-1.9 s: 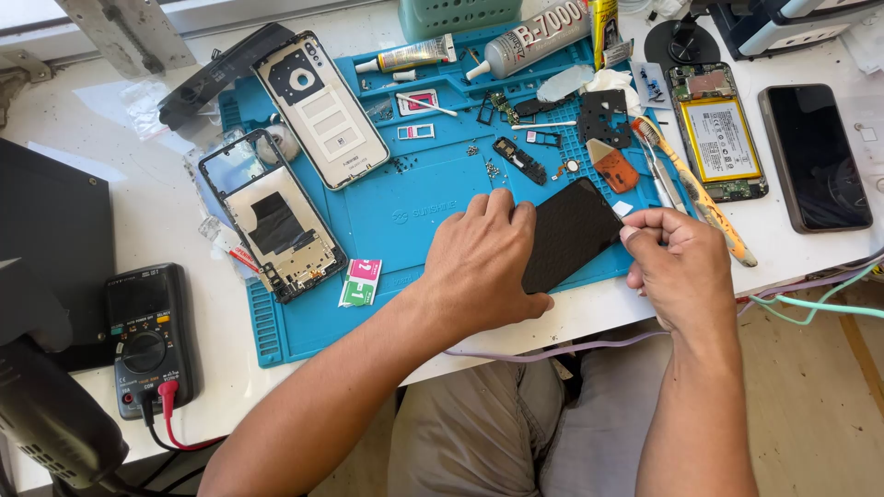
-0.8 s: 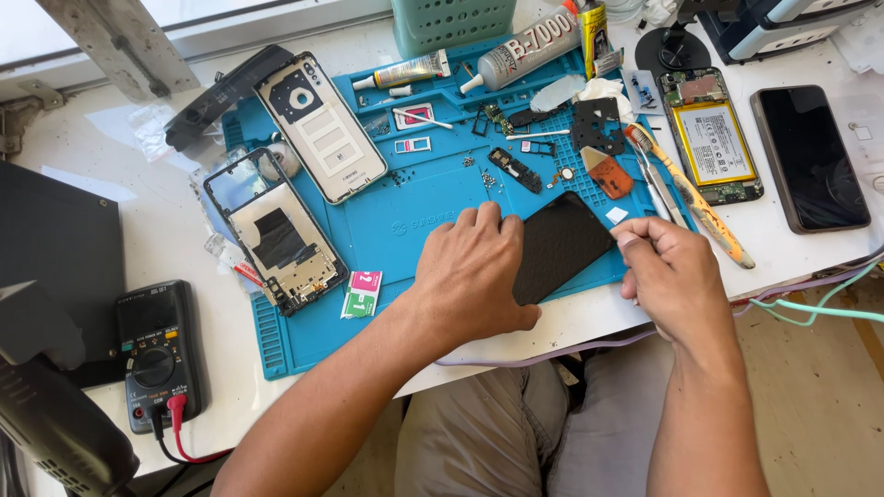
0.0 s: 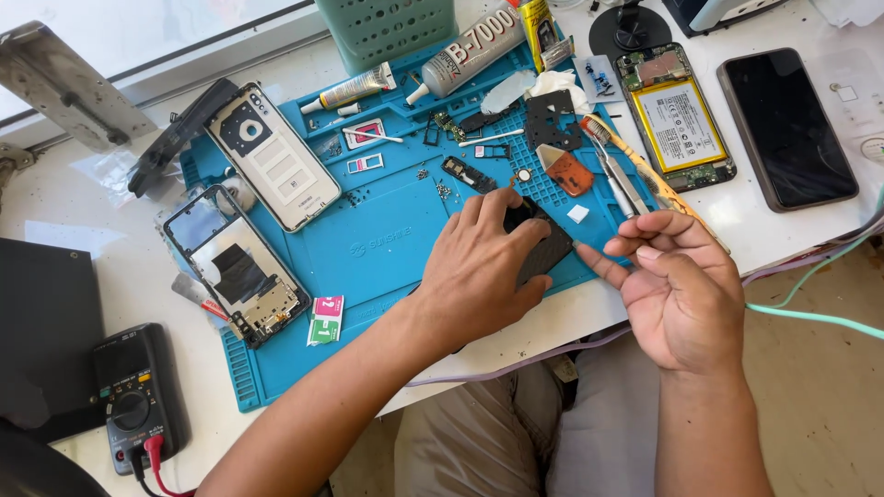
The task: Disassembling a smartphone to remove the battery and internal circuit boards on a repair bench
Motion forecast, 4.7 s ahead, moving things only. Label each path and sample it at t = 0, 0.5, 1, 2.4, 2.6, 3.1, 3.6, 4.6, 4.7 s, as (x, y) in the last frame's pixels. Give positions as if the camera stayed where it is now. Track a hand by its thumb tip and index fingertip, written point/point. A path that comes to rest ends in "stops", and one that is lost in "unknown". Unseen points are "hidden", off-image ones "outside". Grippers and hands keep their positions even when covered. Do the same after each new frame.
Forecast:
left hand: (549, 286)/(541, 233) (555, 277)/(556, 239) (555, 276)/(556, 242) (554, 281)/(540, 237) (554, 283)/(540, 237) (557, 288)/(548, 237) (568, 303)/(553, 246) (572, 319)/(562, 253) (571, 322)/(560, 259)
right hand: (641, 259)/(641, 230) (631, 255)/(629, 233) (634, 248)/(640, 229) (628, 247)/(647, 239) (628, 251)/(648, 241) (633, 252)/(653, 243) (641, 252)/(664, 245) (645, 255)/(668, 248) (650, 257)/(674, 250)

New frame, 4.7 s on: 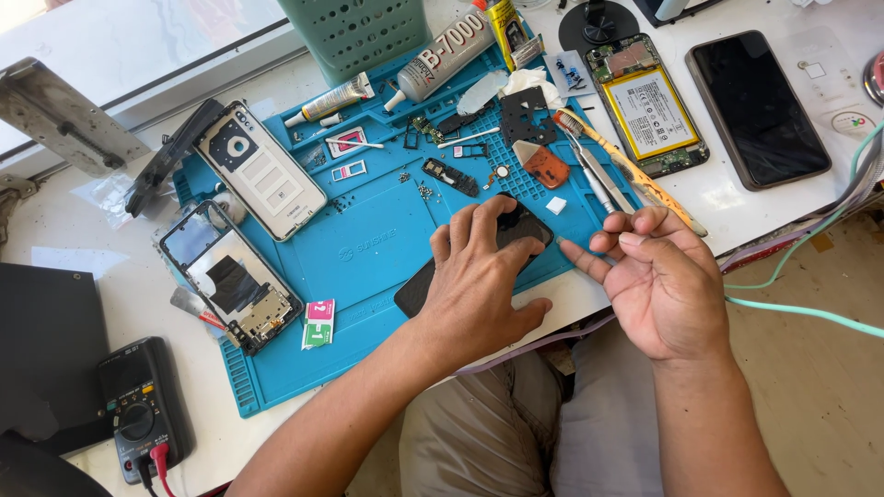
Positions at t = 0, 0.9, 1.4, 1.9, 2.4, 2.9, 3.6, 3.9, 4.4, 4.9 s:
left hand: (553, 311)/(539, 251) (555, 297)/(541, 233) (539, 294)/(517, 230) stops
right hand: (623, 242)/(644, 234) (617, 242)/(638, 238) (542, 250)/(548, 229) (548, 238)/(553, 235) (555, 228)/(555, 241) (553, 224)/(559, 239) (543, 212)/(570, 234) (551, 218)/(564, 242) (546, 215)/(566, 239) (535, 245)/(554, 243)

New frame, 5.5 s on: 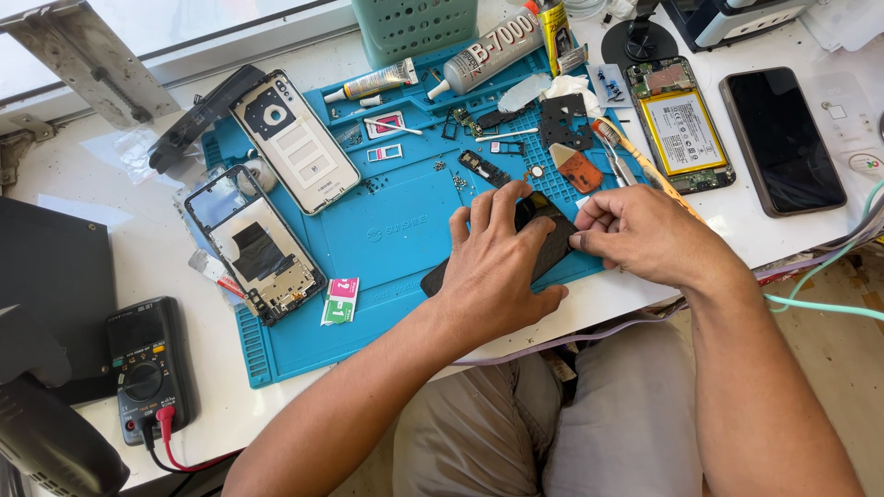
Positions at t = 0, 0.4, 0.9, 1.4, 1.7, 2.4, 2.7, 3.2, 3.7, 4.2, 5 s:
left hand: (565, 298)/(546, 233) (568, 297)/(548, 226) (559, 291)/(549, 233) (561, 270)/(561, 231) (559, 269)/(561, 230) (554, 266)/(562, 232) (556, 265)/(565, 234) (558, 263)/(572, 228) (556, 264)/(564, 223) (556, 267)/(554, 223) (543, 287)/(500, 214)
right hand: (572, 240)/(583, 245) (571, 223)/(592, 245) (593, 214)/(585, 233) (585, 218)/(592, 188) (585, 222)/(589, 193) (598, 217)/(592, 190) (597, 218)/(593, 189) (600, 216)/(595, 188) (612, 214)/(609, 191) (585, 222)/(582, 216) (594, 227)/(580, 221)

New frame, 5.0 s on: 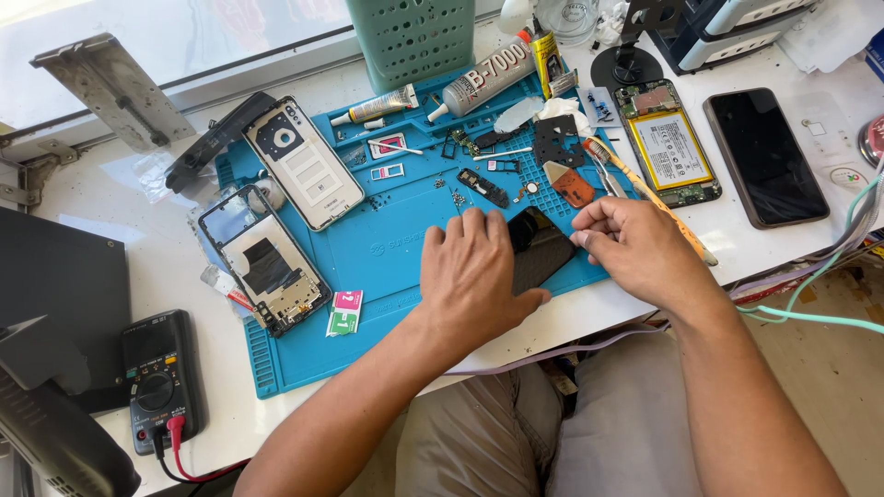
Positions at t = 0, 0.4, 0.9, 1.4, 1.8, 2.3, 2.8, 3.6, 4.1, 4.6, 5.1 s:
black smartphone with exposed back: (504, 266) (512, 270) (529, 279) (532, 279) (527, 274) stops
left hand: (539, 298)/(497, 228) (537, 300)/(498, 235) (552, 320)/(529, 244) (549, 315)/(534, 236) (549, 310)/(528, 235) (544, 304)/(523, 230) (543, 302)/(523, 229) (562, 295)/(554, 235) (567, 295)/(565, 235) (568, 294)/(568, 230) (573, 293)/(561, 224)
right hand: (587, 239)/(574, 234) (582, 247)/(574, 227) (598, 257)/(582, 247) (600, 224)/(590, 186) (593, 218)/(586, 180) (585, 212)/(577, 175) (586, 211)/(579, 175) (583, 210)/(570, 174) (586, 211)/(574, 179) stops

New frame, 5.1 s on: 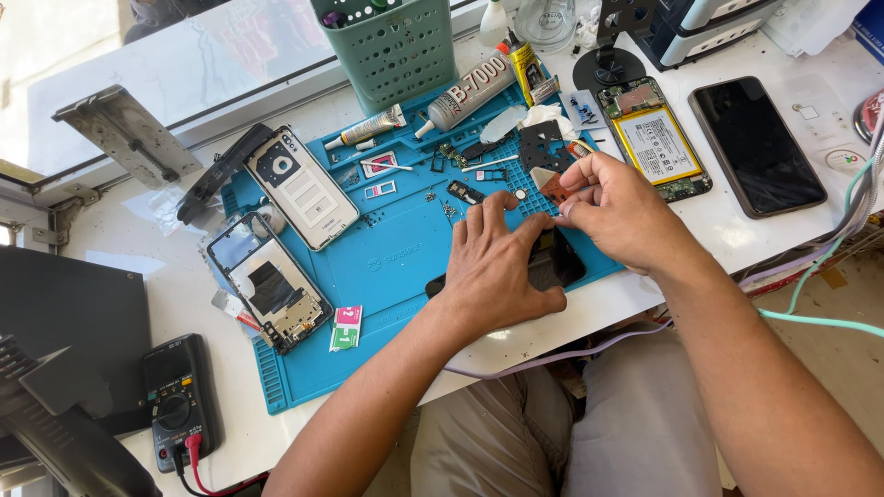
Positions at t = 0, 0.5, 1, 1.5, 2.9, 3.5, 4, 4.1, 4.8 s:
black smartphone with exposed back: (508, 277) (509, 276) (506, 277) (503, 275) (506, 284) (505, 282) (511, 279) (513, 278) (534, 260)
lilac charging cable: (570, 355) (570, 355) (570, 355) (570, 355) (570, 355) (570, 355) (570, 355) (570, 355) (556, 377)
left hand: (562, 296)/(546, 228) (564, 297)/(544, 226) (553, 297)/(523, 229) (550, 300)/(516, 236) (477, 217)/(472, 202) (527, 310)/(491, 238) (521, 322)/(497, 240) (522, 322)/(497, 240) (545, 310)/(511, 210)
right hand: (570, 213)/(561, 185) (571, 209)/(565, 185) (558, 218)/(553, 226) (558, 217)/(558, 229) (574, 216)/(570, 233) (609, 288)/(604, 284) (620, 340)/(609, 332) (624, 344)/(613, 339) (597, 368)/(586, 365)

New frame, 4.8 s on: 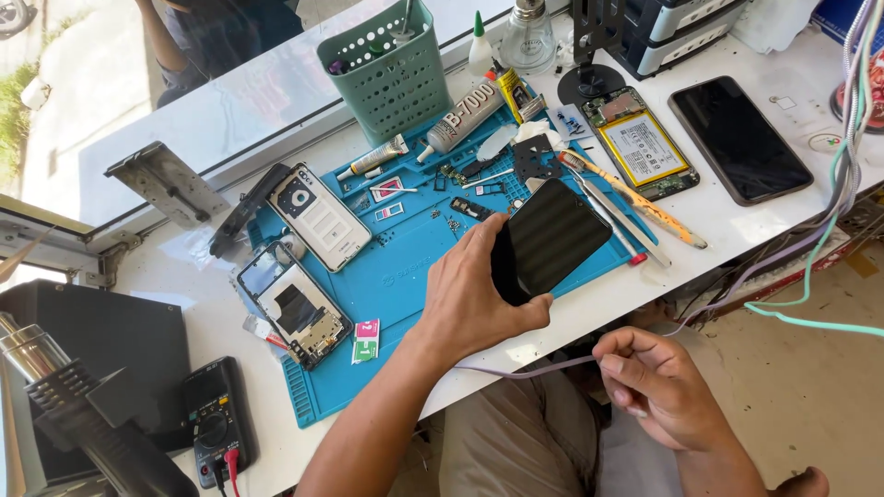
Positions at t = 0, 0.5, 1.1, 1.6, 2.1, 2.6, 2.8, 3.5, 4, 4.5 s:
black smartphone with exposed back: (532, 257) (535, 260) (511, 245) (497, 244) (502, 242) (490, 252) (488, 252) (469, 238) (437, 233) (506, 258)
lilac charging cable: (564, 364) (565, 363) (549, 393) (549, 408) (581, 425) (621, 363) (567, 432) (552, 412) (586, 400) (573, 418)
left hand: (548, 303)/(509, 215) (551, 304)/(508, 215) (521, 263)/(524, 230) (478, 241)/(524, 225) (501, 242)/(513, 220) (492, 236)/(523, 210) (495, 250)/(529, 215) (470, 241)/(509, 201) (429, 227)/(458, 185) (501, 257)/(555, 239)
right hand: (608, 360)/(598, 358) (604, 358)/(595, 359) (573, 361)/(555, 344) (515, 333)/(519, 275) (519, 313)/(523, 254) (494, 328)/(517, 258) (497, 332)/(521, 272) (524, 249)/(524, 241) (494, 310)/(503, 296) (567, 244)/(564, 223)

